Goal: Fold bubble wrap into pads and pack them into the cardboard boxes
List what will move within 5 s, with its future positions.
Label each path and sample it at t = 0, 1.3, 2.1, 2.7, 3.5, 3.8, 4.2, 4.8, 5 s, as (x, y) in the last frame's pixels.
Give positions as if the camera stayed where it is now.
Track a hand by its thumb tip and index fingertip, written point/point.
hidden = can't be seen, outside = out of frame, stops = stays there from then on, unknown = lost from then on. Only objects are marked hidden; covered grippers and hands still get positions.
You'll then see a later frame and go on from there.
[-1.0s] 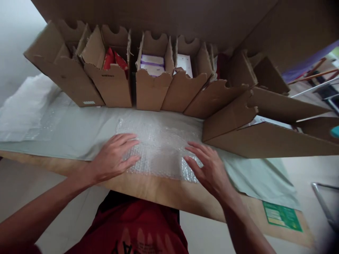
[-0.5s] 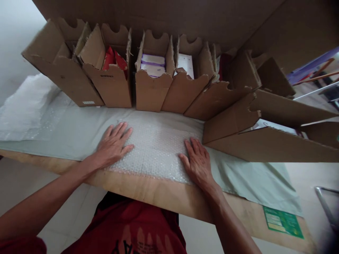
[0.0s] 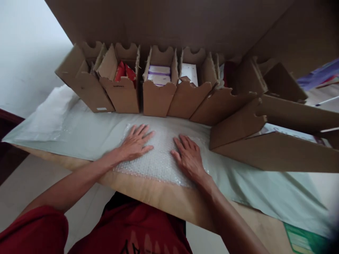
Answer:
clear bubble wrap sheet: (160, 154) (166, 162) (167, 159) (164, 158) (168, 164) (167, 164) (166, 162) (163, 150) (164, 150)
left hand: (151, 145)/(153, 133) (125, 161)/(125, 163) (124, 150)/(122, 149) (123, 147)/(118, 136) (148, 123)/(152, 121) (161, 181)/(167, 174) (165, 189)/(167, 180) (152, 161)/(152, 144) (152, 160)/(154, 144)
right hand: (172, 148)/(173, 138) (214, 187)/(209, 185) (210, 180)/(208, 187) (204, 171)/(212, 160) (206, 218)/(213, 205) (199, 215)/(191, 204) (199, 198)/(192, 200) (170, 162)/(176, 146) (171, 163)/(177, 147)

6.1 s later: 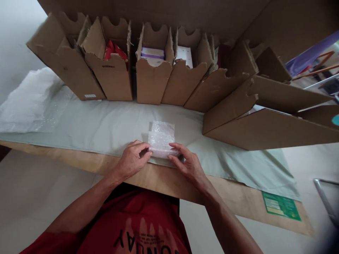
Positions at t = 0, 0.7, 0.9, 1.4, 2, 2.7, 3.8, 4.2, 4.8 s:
clear bubble wrap sheet: (162, 140) (162, 135) (163, 142) (180, 164) (317, 83) (266, 99) hidden hidden (209, 114)
cardboard box with Super Meal pack: (265, 120) (265, 120) (265, 120) (265, 120) (265, 120) (265, 120) (265, 120) (285, 135) (260, 141)
left hand: (148, 151)/(151, 151) (150, 140)/(147, 132) (151, 147)/(147, 139) (176, 170)/(175, 152) (181, 155)/(183, 150) (179, 158)/(186, 156) (228, 138)/(228, 110) (257, 139)/(243, 108) (216, 142)/(204, 108)
right hand: (170, 155)/(168, 145) (166, 147)/(161, 143) (170, 146)/(165, 143) (183, 172)/(179, 143) outside (257, 98)/(268, 88) outside (328, 153)/(314, 142) (289, 159)/(277, 151)

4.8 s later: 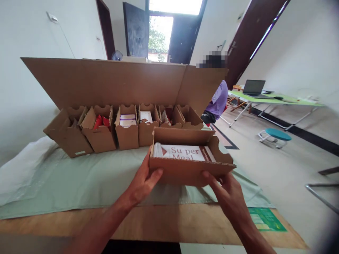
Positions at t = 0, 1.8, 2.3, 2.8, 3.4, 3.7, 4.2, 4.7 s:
clear bubble wrap sheet: (157, 150) (181, 184) (210, 187) hidden hidden hidden hidden hidden
cardboard box with Super Meal pack: (190, 159) (200, 173) (217, 178) (217, 137) (213, 129) stops
open brown cardboard box: (189, 118) (189, 118) (189, 118) (189, 118) (189, 118) (189, 118) (195, 140) (233, 199)
left hand: (160, 166)/(155, 147) (176, 214)/(169, 190) (194, 193)/(190, 179) (210, 160)/(200, 146) (198, 173)/(196, 156) (194, 175)/(195, 161) (177, 174)/(173, 159) (188, 190)/(186, 168)
right hand: (202, 167)/(203, 164) (226, 175)/(213, 163) unknown

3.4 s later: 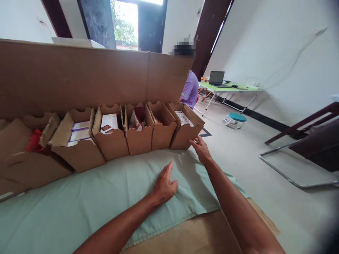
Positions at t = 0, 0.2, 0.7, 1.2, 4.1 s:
open brown cardboard box: (161, 126) (161, 126) (165, 146) (214, 224) (158, 146)
left hand: (176, 180)/(173, 159) (172, 182)/(172, 164) (152, 189)/(147, 169) (161, 220)/(158, 184) outside
right hand: (188, 138)/(189, 135) (190, 135)/(191, 129) (180, 153)/(176, 152) outside/(261, 243) unknown

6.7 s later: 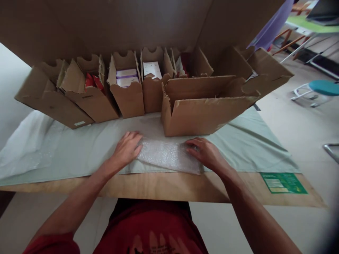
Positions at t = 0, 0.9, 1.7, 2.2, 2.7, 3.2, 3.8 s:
clear bubble wrap sheet: (167, 155) (158, 158) (157, 156) (158, 184) (157, 184) (163, 161) (162, 165)
left hand: (140, 146)/(144, 140) (124, 158)/(127, 153) (127, 154)/(131, 149) (134, 157)/(134, 153) (130, 159)/(127, 163) (135, 146)/(135, 138) (150, 164)/(148, 145)
right hand: (187, 146)/(184, 145) (188, 149)/(185, 146) (182, 154)/(182, 157) (179, 209)/(171, 200) (193, 165)/(193, 168) (191, 146)/(188, 141) (175, 159)/(172, 145)

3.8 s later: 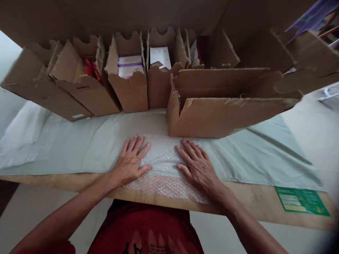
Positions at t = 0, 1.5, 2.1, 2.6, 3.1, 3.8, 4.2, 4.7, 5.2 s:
clear bubble wrap sheet: (163, 168) (169, 169) (175, 166) (171, 165) (170, 164) (169, 165) (166, 164) (170, 166) (164, 163)
left hand: (150, 165)/(150, 144) (137, 187)/(146, 174) (140, 160)/(139, 163) (140, 156)/(138, 153) (138, 155)/(134, 141) (162, 182)/(166, 165) (136, 153)/(134, 145) (136, 155)/(136, 158) (137, 130)/(143, 121)
right hand: (178, 162)/(176, 147) (211, 190)/(205, 191) (209, 197)/(205, 175) (210, 176)/(209, 173) (210, 172)/(215, 165) (190, 181)/(183, 169) (199, 163)/(197, 155) (200, 167)/(202, 170) (187, 186)/(178, 169)

